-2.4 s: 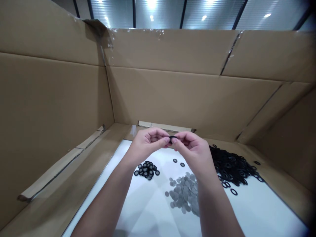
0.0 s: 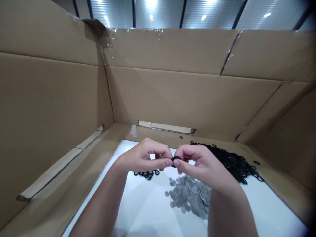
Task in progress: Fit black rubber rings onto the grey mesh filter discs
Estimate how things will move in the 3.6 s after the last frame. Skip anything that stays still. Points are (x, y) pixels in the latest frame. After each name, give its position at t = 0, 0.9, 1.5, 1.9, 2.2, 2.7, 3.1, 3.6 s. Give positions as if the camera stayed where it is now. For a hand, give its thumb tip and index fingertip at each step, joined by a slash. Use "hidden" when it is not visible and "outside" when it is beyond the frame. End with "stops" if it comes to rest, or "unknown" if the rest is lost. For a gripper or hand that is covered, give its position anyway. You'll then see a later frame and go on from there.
black rubber ring with grey mesh disc: (176, 160) (176, 145) (178, 142) (176, 137) (178, 143) (174, 137) (177, 141) (175, 140)
left hand: (172, 164)/(169, 168) (172, 150)/(169, 152) (173, 145)/(171, 143) (173, 139)/(170, 139) (174, 145)/(174, 144) (171, 139)/(170, 137) (173, 144)/(171, 141) (172, 141)/(169, 142)
right hand: (173, 162)/(179, 168) (174, 146)/(177, 149) (176, 143)/(177, 147) (177, 138)/(176, 139) (177, 144)/(182, 150) (176, 140)/(176, 139) (175, 141)/(177, 144) (176, 144)/(176, 139)

